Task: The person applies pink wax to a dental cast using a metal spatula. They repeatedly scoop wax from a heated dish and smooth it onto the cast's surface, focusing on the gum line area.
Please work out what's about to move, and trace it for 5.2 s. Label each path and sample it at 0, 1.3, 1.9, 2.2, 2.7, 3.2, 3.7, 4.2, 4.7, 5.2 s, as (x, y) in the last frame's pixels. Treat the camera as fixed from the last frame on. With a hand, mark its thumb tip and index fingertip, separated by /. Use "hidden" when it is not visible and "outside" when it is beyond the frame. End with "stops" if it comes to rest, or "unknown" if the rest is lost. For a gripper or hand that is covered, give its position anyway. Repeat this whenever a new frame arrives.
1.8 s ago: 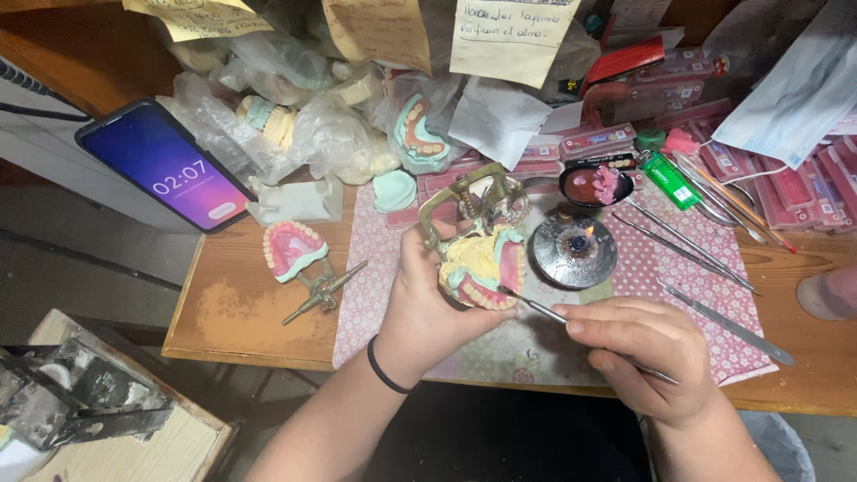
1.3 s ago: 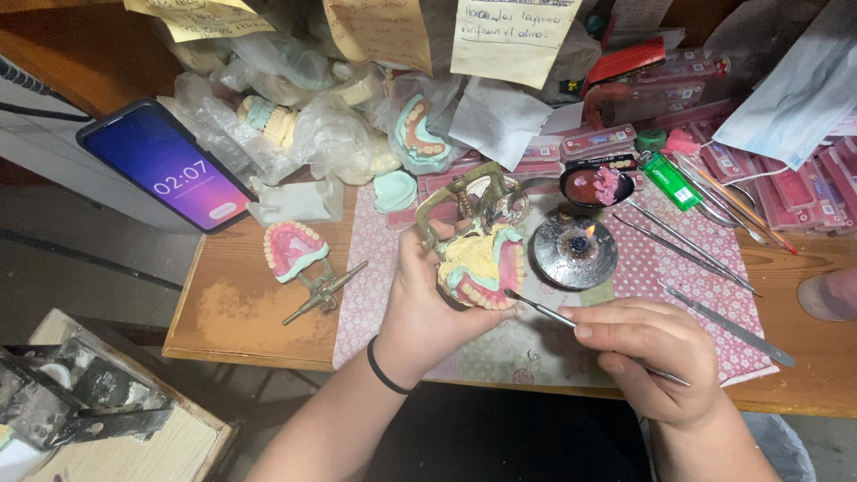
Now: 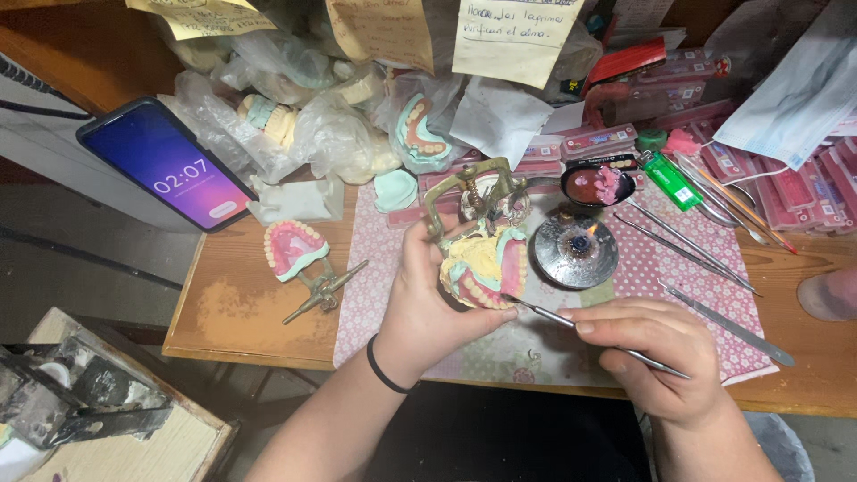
metal wax spatula: (597, 336) (675, 270) (685, 276) (680, 276) (699, 236) (689, 250) (605, 287) (668, 269) (682, 244) (647, 288)
left hand: (514, 315)/(445, 227) (507, 311)/(453, 223) (505, 312)/(465, 256) (515, 317)/(458, 214) (503, 306)/(442, 206) (504, 313)/(447, 203) (516, 322)/(468, 209) (508, 317)/(451, 212) (504, 301)/(456, 231) (506, 298)/(452, 222)
right hand: (605, 359)/(581, 334) (691, 257)/(667, 262) (688, 265)/(674, 264) (685, 266)/(669, 265) (703, 227)/(683, 221) (697, 256)/(678, 236) (605, 322)/(584, 287) (662, 286)/(644, 238) (690, 242)/(672, 234) (672, 299)/(651, 288)

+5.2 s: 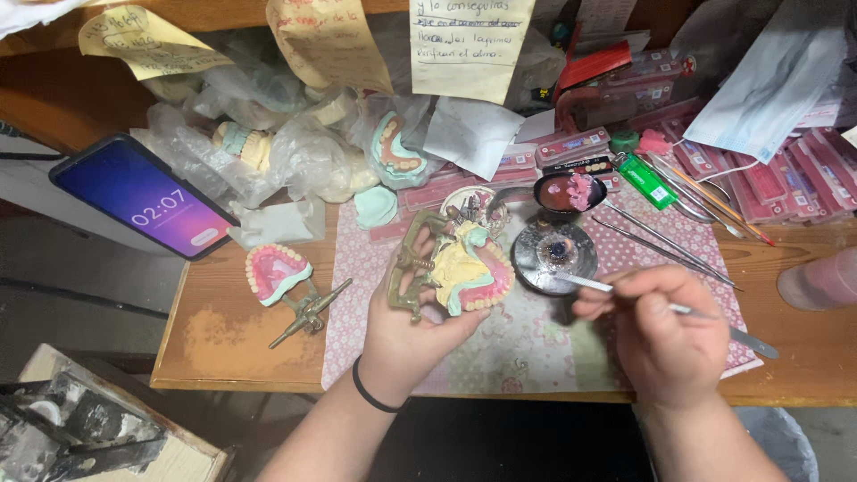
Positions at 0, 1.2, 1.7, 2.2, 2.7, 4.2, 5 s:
metal wax spatula: (619, 291) (641, 269) (643, 270) (649, 286) (594, 302) (646, 273) (578, 332)
right hand: (643, 301)/(622, 290) (646, 260)/(632, 260) (648, 262)/(635, 262) (647, 282)/(635, 277) (598, 310)/(586, 301) (652, 265)/(637, 263) (589, 347)/(557, 332)

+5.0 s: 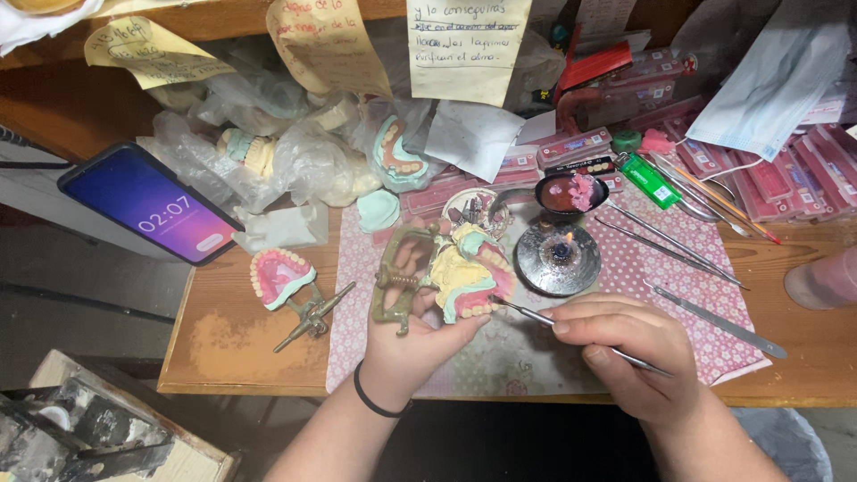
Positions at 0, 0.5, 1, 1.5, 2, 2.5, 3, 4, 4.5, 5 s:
metal wax spatula: (580, 335) (582, 326) (575, 338) (576, 337) (577, 338) (579, 337) (666, 242) (594, 309) (584, 327) (550, 353)
right hand: (590, 350)/(559, 334) (592, 344)/(562, 329) (587, 360)/(556, 339) (584, 356)/(556, 338) (584, 356)/(555, 337) (589, 356)/(557, 338) (669, 235)/(651, 231) (608, 320)/(588, 306) (599, 338)/(572, 324) (560, 384)/(536, 358)

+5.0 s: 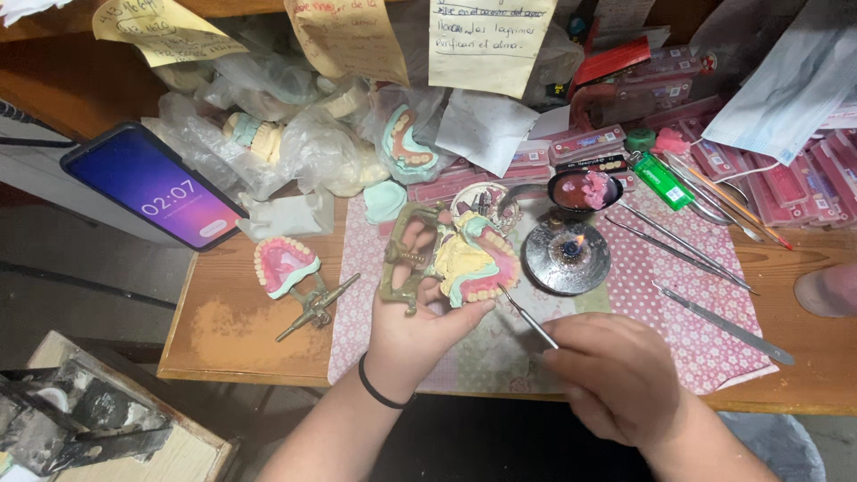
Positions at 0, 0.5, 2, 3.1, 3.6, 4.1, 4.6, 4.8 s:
dental cast on brass articulator: (453, 258) (453, 259) (450, 259) (460, 284) stops
metal wax spatula: (560, 353) (583, 335) (663, 285) (655, 299) (596, 334) (648, 272) (657, 278) (658, 277)
left hand: (485, 304)/(426, 229) (487, 306)/(422, 225) (481, 309)/(411, 229) (502, 305)/(448, 238) (500, 305)/(434, 238) (496, 307)/(423, 244) (501, 310)/(428, 243) (502, 309)/(432, 242)
right hand: (570, 385)/(546, 358) (593, 362)/(562, 330) (684, 292)/(652, 272) (678, 317)/(652, 298) (616, 351)/(590, 339) (651, 262)/(639, 264) (660, 270)/(651, 266) (659, 271)/(651, 266)

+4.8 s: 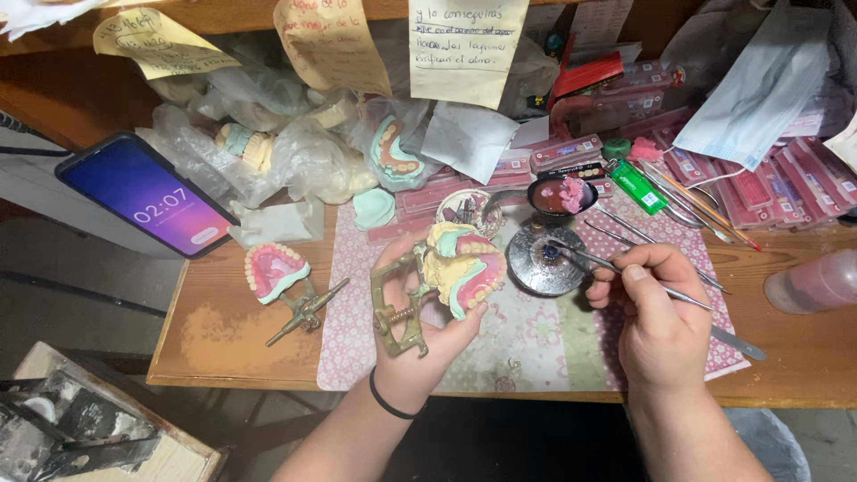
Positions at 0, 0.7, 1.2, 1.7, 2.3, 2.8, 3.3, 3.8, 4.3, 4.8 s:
metal wax spatula: (628, 274) (629, 277) (630, 276) (579, 326) (569, 332) (578, 328) (638, 243) (606, 315) (569, 327) (567, 325)
right hand: (629, 268)/(622, 264) (630, 268)/(624, 266) (630, 269)/(623, 266) (582, 335)/(560, 321) (573, 341)/(550, 324) (584, 339)/(562, 329) (636, 232)/(621, 227) (609, 326)/(593, 309) (578, 339)/(560, 323) (574, 339)/(554, 323)

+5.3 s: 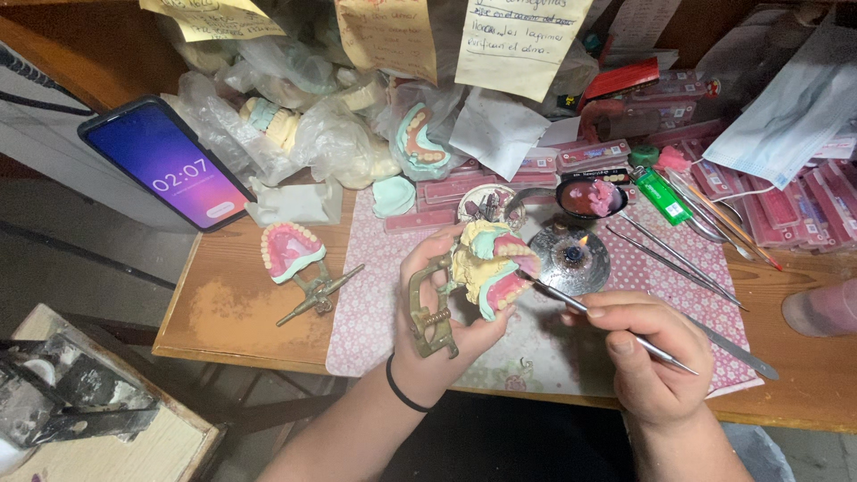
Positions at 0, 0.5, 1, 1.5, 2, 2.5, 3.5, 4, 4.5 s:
metal wax spatula: (608, 324) (588, 336) (676, 255) (682, 293) (586, 344) (669, 252) (593, 332) (589, 342) (675, 293)
right hand: (617, 338)/(595, 319) (601, 352)/(576, 330) (679, 248)/(661, 242) (694, 298)/(673, 282) (600, 362)/(573, 347) (680, 248)/(662, 240) (605, 348)/(585, 330) (604, 364)/(579, 347) (678, 311)/(670, 286)

